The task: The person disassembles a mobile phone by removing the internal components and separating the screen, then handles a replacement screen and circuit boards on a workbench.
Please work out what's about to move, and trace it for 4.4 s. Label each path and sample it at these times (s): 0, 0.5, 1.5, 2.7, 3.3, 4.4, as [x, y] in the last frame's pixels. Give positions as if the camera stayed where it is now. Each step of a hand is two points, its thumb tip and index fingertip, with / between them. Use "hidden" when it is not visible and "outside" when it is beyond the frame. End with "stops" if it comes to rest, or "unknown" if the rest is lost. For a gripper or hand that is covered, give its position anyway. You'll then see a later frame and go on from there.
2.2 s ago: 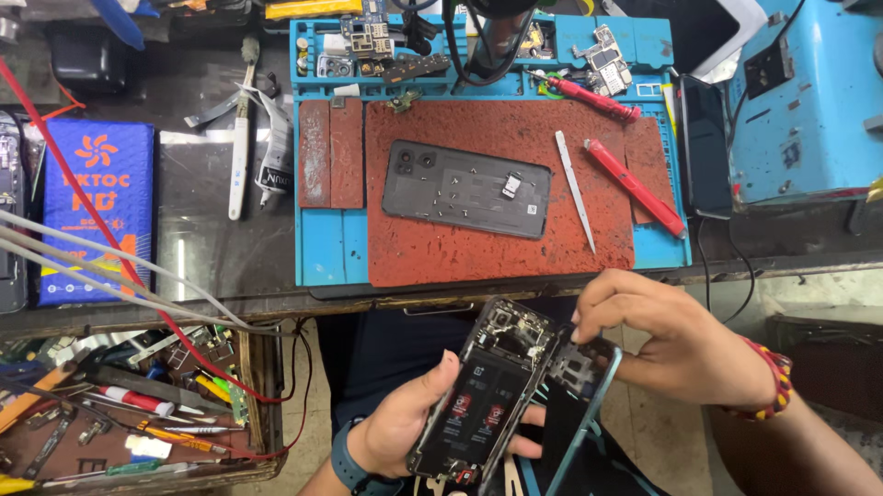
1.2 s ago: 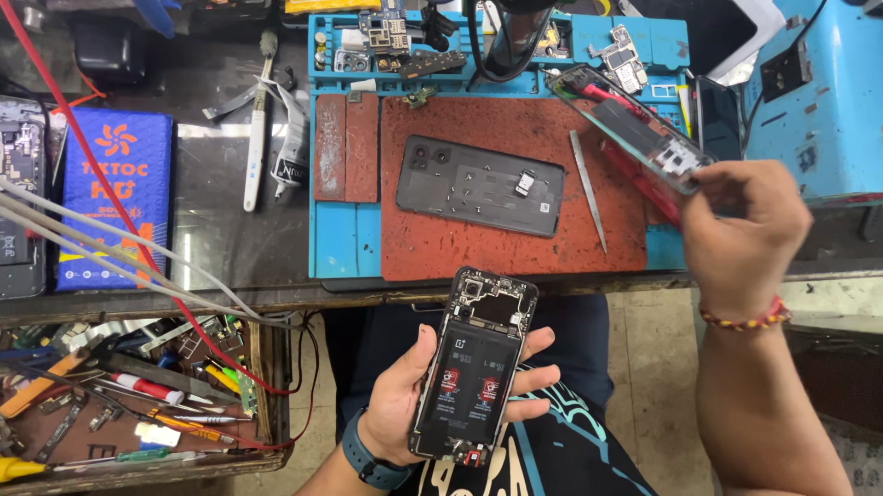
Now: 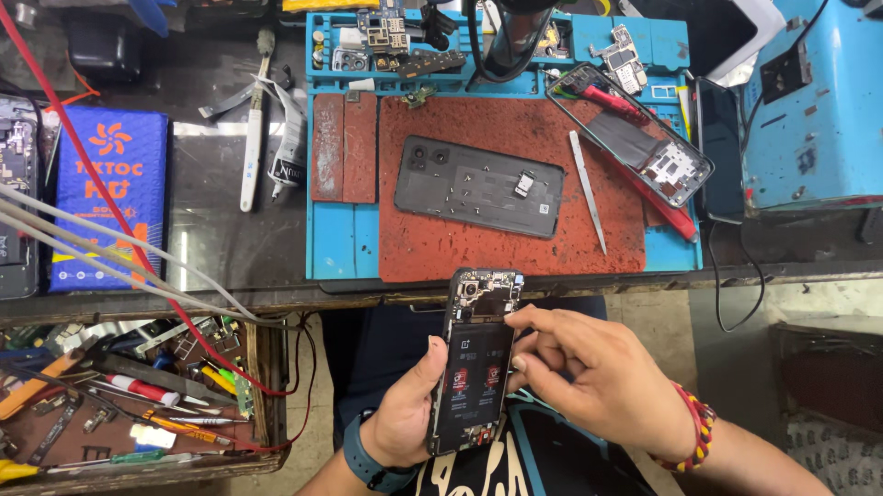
opened phone body with battery and screen: [475, 362] [478, 367] [484, 369] [481, 361] [464, 308] [443, 302]
left hand: [436, 331]/[517, 333] [443, 342]/[519, 330] [453, 352]/[511, 330] [438, 324]/[521, 314] [402, 270]/[496, 240] [399, 316]/[445, 232]
right hand: [523, 365]/[511, 317] [524, 336]/[524, 319] [523, 345]/[520, 320] [536, 326]/[545, 316] [568, 324]/[571, 310] [505, 359]/[503, 339]

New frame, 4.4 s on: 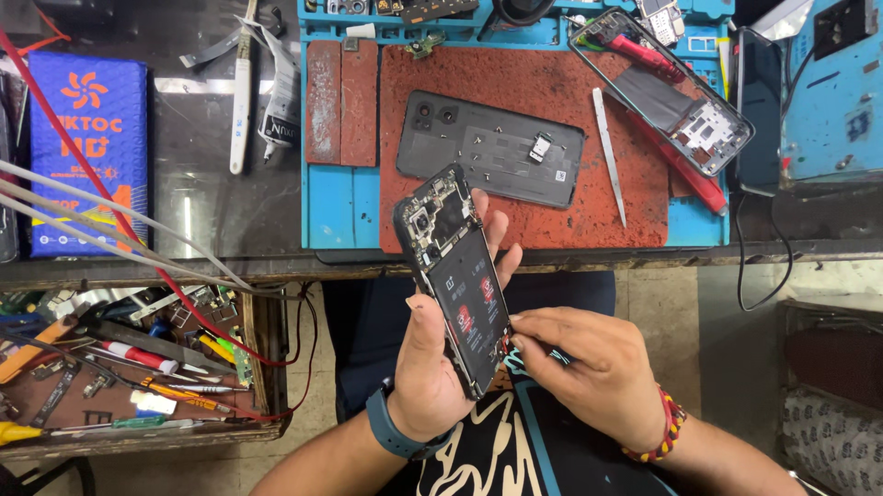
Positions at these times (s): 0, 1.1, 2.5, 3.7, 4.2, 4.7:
opened phone body with battery and screen: [457, 280] [449, 291] [456, 260] [451, 228] stops
left hand: [409, 298]/[460, 202] [423, 321]/[442, 227] [420, 289]/[440, 289] [183, 323]/[181, 320] [159, 208]/[53, 182] [143, 220]/[5, 166]
right hand: [520, 340]/[519, 319] [509, 340]/[506, 321] [530, 249]/[528, 198] [560, 260]/[568, 218] [591, 276]/[597, 255] [590, 282]/[597, 261]

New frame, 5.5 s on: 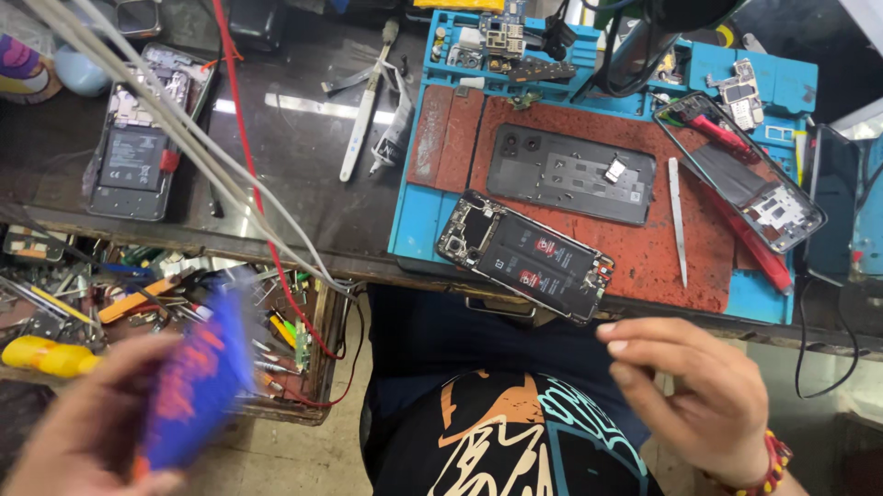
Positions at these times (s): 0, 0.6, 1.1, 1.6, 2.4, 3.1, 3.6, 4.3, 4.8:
blue TIKTOC HD screen pouch: [197, 386] [454, 428] [466, 425] [477, 429] [463, 434] [205, 260] [215, 253] [255, 205] [271, 175]
left hand: [186, 475]/[179, 340] [374, 476]/[456, 375] [382, 466]/[464, 338] [376, 459]/[472, 334] [382, 488]/[468, 386] [219, 321]/[188, 256] [238, 295]/[165, 251] [280, 251]/[218, 223] [291, 225]/[240, 193]
right hand: [617, 355]/[624, 339] [568, 429]/[548, 431] [562, 443]/[564, 437] [551, 467]/[552, 441] [539, 450]/[544, 442] outside outside [611, 316]/[678, 266] [595, 319]/[642, 279]

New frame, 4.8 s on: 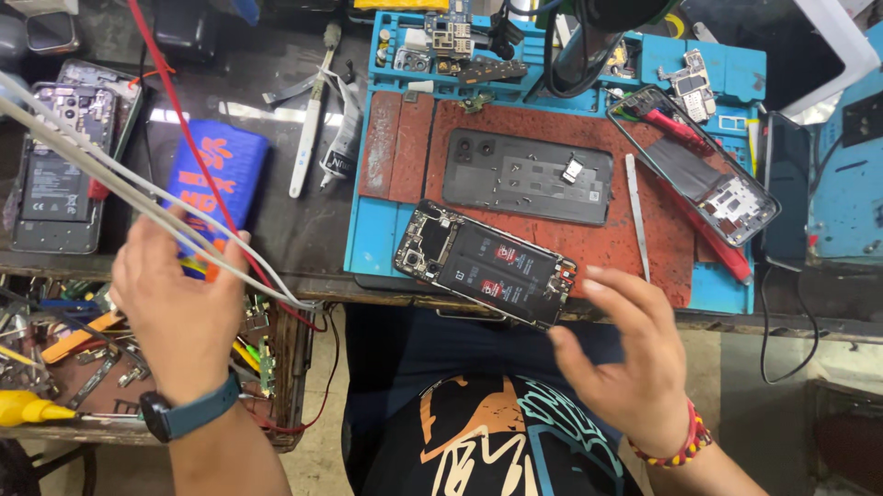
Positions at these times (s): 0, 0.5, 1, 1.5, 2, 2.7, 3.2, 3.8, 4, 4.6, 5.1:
opened phone body with battery and screen: [486, 265] [485, 274] [516, 252] [530, 363] [515, 416] [536, 430] [536, 427] [545, 430] [548, 428] [547, 375] [553, 373]
blue TIKTOC HD screen pouch: [210, 200] [187, 204] stops
left hand: [242, 248]/[182, 219] [184, 290]/[149, 277] [394, 330]/[387, 308] [477, 429]/[488, 265] [499, 474]/[554, 350] [530, 477]/[574, 359] [538, 467]/[572, 360] [552, 468]/[587, 372] [556, 473]/[593, 373] [575, 485]/[632, 490] [548, 439]/[595, 463]
right hand: [563, 322]/[604, 281] [524, 337]/[533, 284] [554, 298]/[559, 260] [614, 350]/[547, 336] [589, 405]/[577, 381] [560, 436]/[609, 442] [579, 407]/[626, 428] [573, 429]/[589, 434] [571, 437]/[594, 436] [667, 441]/[551, 355] outside/[534, 358]

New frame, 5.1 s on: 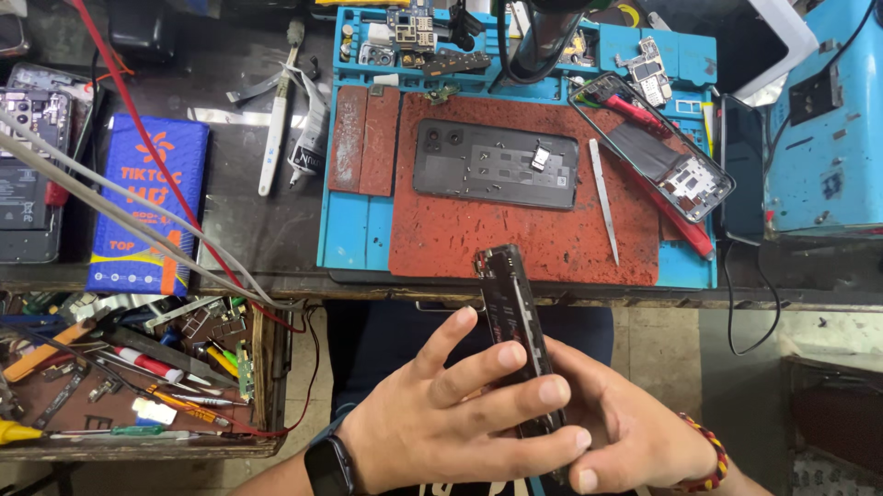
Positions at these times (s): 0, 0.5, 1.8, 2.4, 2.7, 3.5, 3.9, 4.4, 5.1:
opened phone body with battery and screen: [524, 351] [532, 357] [540, 365] [544, 425] [535, 422] [519, 406] [523, 396] [525, 401] [526, 404]
left hand: [524, 418]/[568, 436] [522, 430]/[455, 255] [553, 400]/[502, 297] [500, 428]/[566, 324] [490, 438]/[557, 332] [486, 443]/[544, 324] [508, 413]/[550, 312] [514, 411]/[562, 323] [525, 404]/[565, 322]
right hand: [584, 478]/[510, 342] [554, 465]/[525, 320] [551, 373]/[526, 355] [534, 418]/[496, 407] [536, 412]/[501, 397] [570, 390]/[573, 366] [542, 388]/[533, 380] [556, 358]/[539, 369] [561, 378]/[551, 372]

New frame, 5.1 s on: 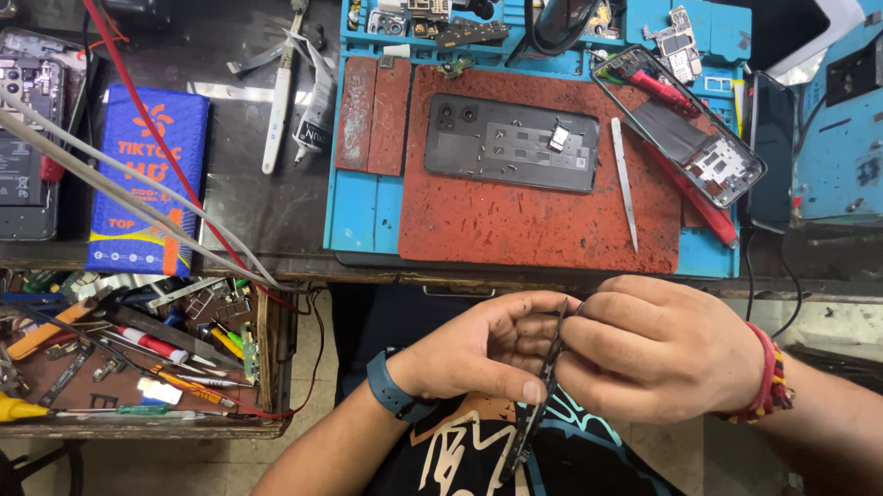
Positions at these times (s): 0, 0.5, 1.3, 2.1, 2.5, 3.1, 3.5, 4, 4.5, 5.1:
opened phone body with battery and screen: [539, 391] [545, 393] [552, 391] [572, 397] [564, 382] [527, 287] [524, 289] [516, 269] stops
left hand: [539, 391]/[579, 307] [543, 398]/[575, 315] [560, 379]/[575, 351] [577, 367]/[595, 363] [571, 332]/[590, 323] [479, 254]/[494, 244] [463, 296]/[487, 262] [446, 287]/[468, 305] [446, 277]/[469, 287] [460, 319]/[476, 345]
right hand: [578, 365]/[569, 359] [592, 380]/[580, 363] [587, 360]/[594, 355] [612, 388]/[630, 368] [614, 361]/[628, 342] [587, 363]/[655, 308] [620, 307]/[633, 282] [609, 310]/[623, 286] [595, 319]/[594, 298] [567, 324]/[655, 243]

